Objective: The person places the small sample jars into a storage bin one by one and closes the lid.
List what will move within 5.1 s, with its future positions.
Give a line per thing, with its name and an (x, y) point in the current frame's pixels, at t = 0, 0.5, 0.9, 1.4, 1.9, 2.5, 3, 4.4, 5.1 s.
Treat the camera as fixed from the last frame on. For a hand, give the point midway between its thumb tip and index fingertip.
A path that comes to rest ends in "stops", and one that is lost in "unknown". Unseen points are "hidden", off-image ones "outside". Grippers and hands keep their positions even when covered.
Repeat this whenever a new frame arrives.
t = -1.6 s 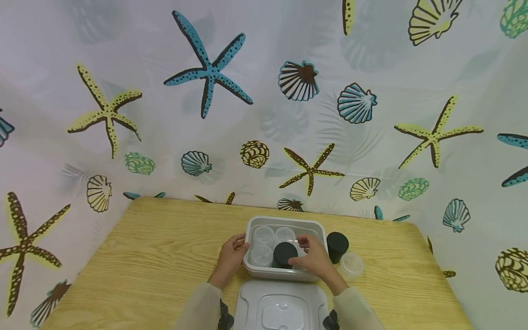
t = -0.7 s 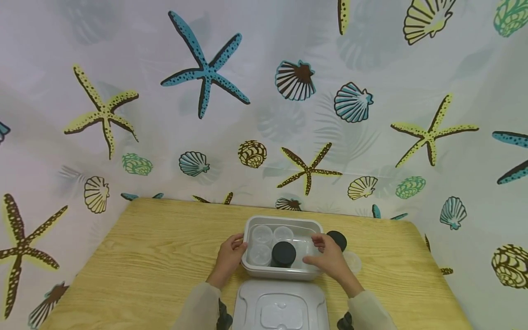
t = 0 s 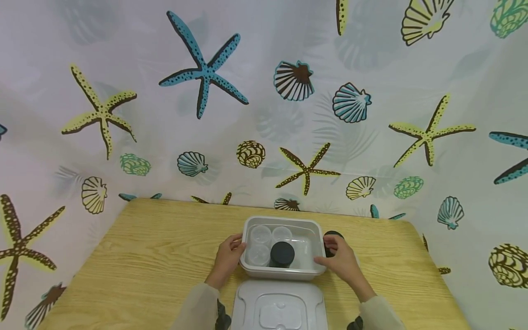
right hand: (301, 240) (311, 241) (319, 243) (325, 246) stops

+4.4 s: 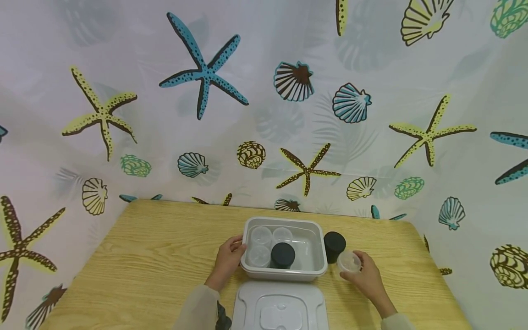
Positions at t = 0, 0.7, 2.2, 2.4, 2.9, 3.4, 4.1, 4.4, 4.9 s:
small clear plastic jar: (348, 264) (349, 259) (348, 247) (346, 245) (342, 239) (338, 234) (328, 227) (321, 227) (314, 230)
right hand: (325, 253) (325, 250) (326, 236) (324, 234) (320, 229) (316, 224) (306, 220) (301, 220) (295, 221)

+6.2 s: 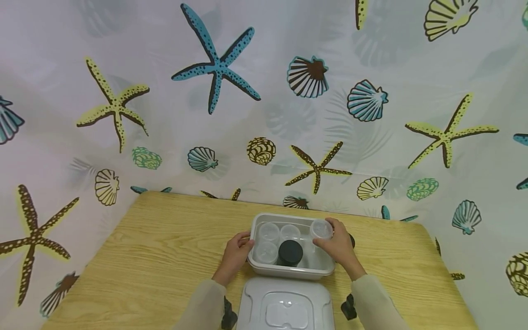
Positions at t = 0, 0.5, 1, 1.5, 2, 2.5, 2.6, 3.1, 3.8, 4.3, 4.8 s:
small clear plastic jar: (321, 231) (319, 232) (318, 233) (315, 236) (311, 239) stops

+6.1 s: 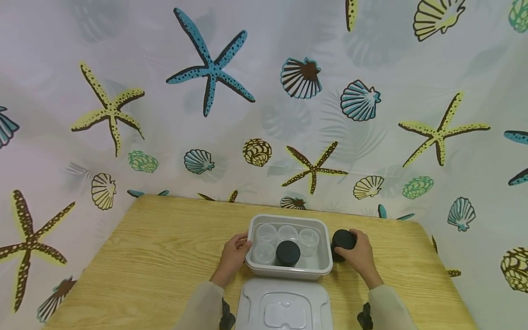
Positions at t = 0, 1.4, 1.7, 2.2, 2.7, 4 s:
small black jar: (342, 244) (349, 238) (350, 238) (344, 236) (336, 236) (319, 240)
right hand: (322, 231) (327, 225) (328, 226) (323, 224) (317, 224) (300, 228)

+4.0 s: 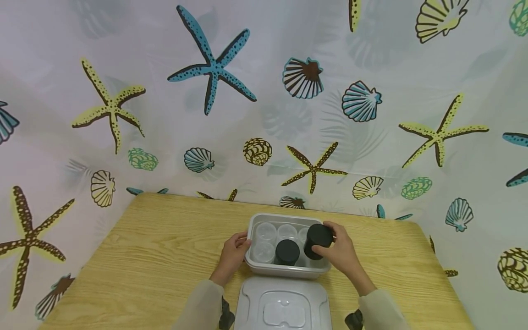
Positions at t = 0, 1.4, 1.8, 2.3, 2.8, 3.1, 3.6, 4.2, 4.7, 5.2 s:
small black jar: (318, 239) (314, 251) (313, 251) (311, 255) stops
left hand: (238, 229) (238, 229) (238, 229) (238, 229) (238, 229) (238, 229) (238, 230) (232, 229) (227, 234) (219, 241)
right hand: (300, 227) (295, 239) (294, 240) (293, 241) (294, 241) (294, 239) (298, 237) (304, 235) (312, 240) (315, 252)

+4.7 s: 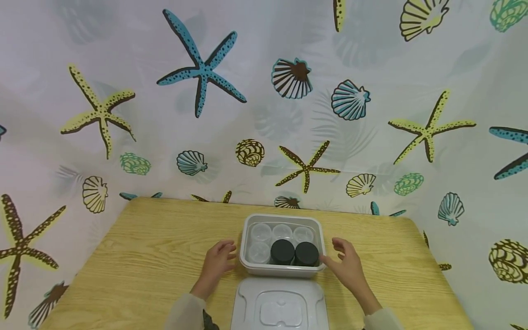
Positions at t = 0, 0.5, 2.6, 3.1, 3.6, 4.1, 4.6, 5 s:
white storage bin lid: (280, 311) (280, 311) (280, 311) (277, 312) (276, 311) (276, 310) (279, 300) (282, 282)
left hand: (222, 235) (214, 243) (220, 279) (225, 286) (222, 283) (218, 286) (219, 277) (223, 260)
right hand: (307, 239) (311, 251) unknown

